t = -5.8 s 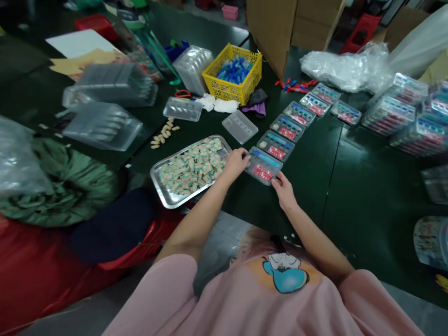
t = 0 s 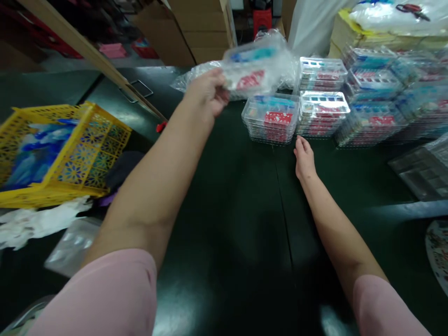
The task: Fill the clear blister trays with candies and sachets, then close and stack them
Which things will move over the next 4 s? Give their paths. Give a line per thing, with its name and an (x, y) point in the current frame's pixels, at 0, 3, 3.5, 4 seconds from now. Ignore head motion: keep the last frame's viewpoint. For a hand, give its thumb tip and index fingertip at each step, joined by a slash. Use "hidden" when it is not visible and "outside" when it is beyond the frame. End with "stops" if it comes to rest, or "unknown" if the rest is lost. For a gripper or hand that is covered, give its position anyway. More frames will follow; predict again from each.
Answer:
filled blister pack with red candies: (271, 112) (272, 84) (275, 84) (278, 86)
right hand: (299, 137)/(296, 135) (273, 107)/(277, 104) (270, 107)/(278, 105) (272, 120)/(276, 114)

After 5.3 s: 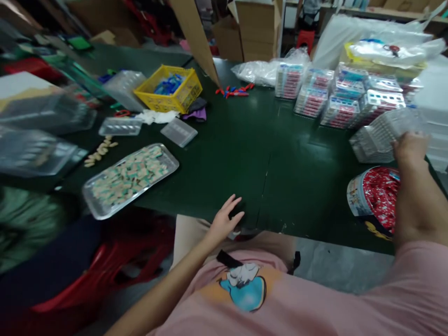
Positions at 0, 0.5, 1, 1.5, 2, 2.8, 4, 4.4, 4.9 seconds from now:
stack of empty clear blister trays: (395, 129) (332, 135) (206, 192) (204, 193) (198, 202) (205, 200) (215, 204) (211, 207) (211, 198)
left hand: (242, 212)/(241, 198) (254, 189)/(245, 167) (202, 190)/(186, 173) (200, 196)/(195, 182) (176, 195)/(182, 187) (193, 210)/(193, 183) (191, 190)/(200, 188) (208, 206)/(212, 187) (213, 204)/(215, 191)
right hand: (386, 135)/(393, 140) (334, 155)/(341, 150) (218, 197)/(220, 195) (216, 196)/(219, 197) (197, 224)/(196, 220) (207, 218)/(226, 185) (224, 191)/(228, 191) (217, 191)/(220, 189) (218, 189)/(212, 186)

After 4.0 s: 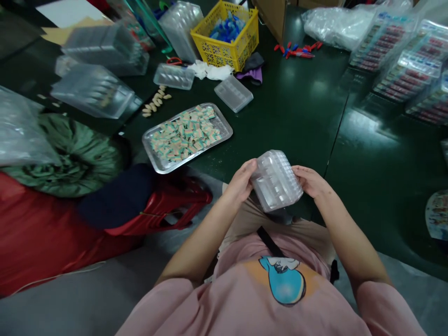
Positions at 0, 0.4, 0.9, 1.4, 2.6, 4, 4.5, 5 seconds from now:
stack of empty clear blister trays: (276, 181) (281, 185) (279, 175) (280, 175) (283, 177) (287, 168) (283, 171) (283, 171)
empty clear blister tray: hidden hidden hidden (301, 137) (301, 141) (327, 87) stops
empty clear blister tray: hidden hidden hidden hidden hidden (293, 147) (314, 103) (314, 103)
left hand: (255, 160)/(258, 160) (283, 184)/(287, 163) (283, 183)/(286, 168) (281, 178)/(284, 167) (285, 167)/(289, 157) (280, 181)/(286, 160) (287, 190)/(289, 169) (287, 190)/(290, 169)
right hand: (292, 170)/(290, 170) (286, 168)/(286, 167) (287, 167)/(281, 161) (303, 140)/(302, 137) (287, 156)/(286, 150) (294, 164)/(290, 153) (288, 162)/(287, 160) (289, 164)/(289, 159)

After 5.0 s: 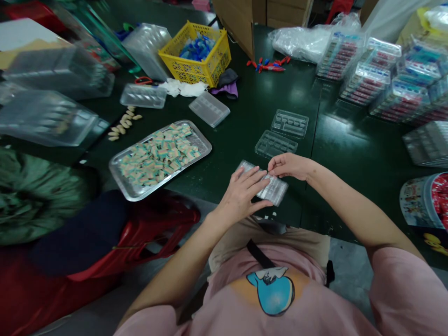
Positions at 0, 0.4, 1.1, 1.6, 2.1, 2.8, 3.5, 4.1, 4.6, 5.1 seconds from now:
stack of empty clear blister trays: (265, 184) (263, 189) (258, 196) (257, 198) (254, 203) (259, 202) (257, 201) (256, 208) (248, 219) (248, 236)
empty clear blister tray: hidden (271, 163) (273, 157) (284, 137) stops
empty clear blister tray: hidden hidden hidden hidden hidden (262, 174) (269, 158) stops
left hand: (270, 203)/(271, 181) (268, 205)/(270, 184) (262, 204)/(265, 187) (261, 208)/(265, 191) (258, 215)/(265, 196) (261, 208)/(265, 193) (262, 208)/(265, 192) (259, 217)/(264, 202) (253, 213)/(255, 204) (255, 225)/(259, 219)
right hand: (269, 176)/(269, 171) (278, 161)/(276, 156) (283, 147)/(279, 146) (263, 188)/(262, 182) (263, 194)/(262, 189) (276, 164)/(273, 162) (268, 174)/(265, 173) (264, 195)/(264, 189) (275, 175)/(270, 174) (262, 205)/(254, 189)

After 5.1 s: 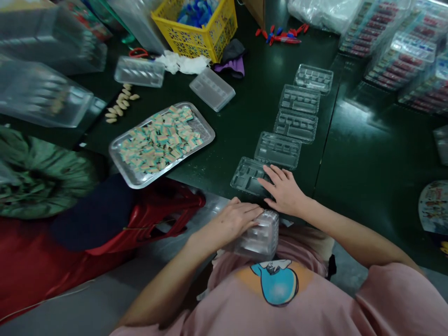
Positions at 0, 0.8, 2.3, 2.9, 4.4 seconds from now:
stack of empty clear blister trays: (252, 232) (254, 225) (247, 223) (241, 215) (255, 199)
empty clear blister tray: (295, 125) (297, 114) (299, 78) stops
empty clear blister tray: (278, 150) (283, 141) (291, 101) stops
empty clear blister tray: (255, 178) (274, 170) (272, 166) (279, 135) (287, 124)
left hand: (260, 222)/(263, 216) (265, 204)/(269, 202) (253, 203)/(262, 201) (238, 196)/(249, 184) (259, 205)/(270, 200)
right hand: (267, 200)/(259, 182) (296, 130)/(309, 117) (287, 171)/(281, 157) (283, 149)/(278, 140) (273, 190)/(273, 182)

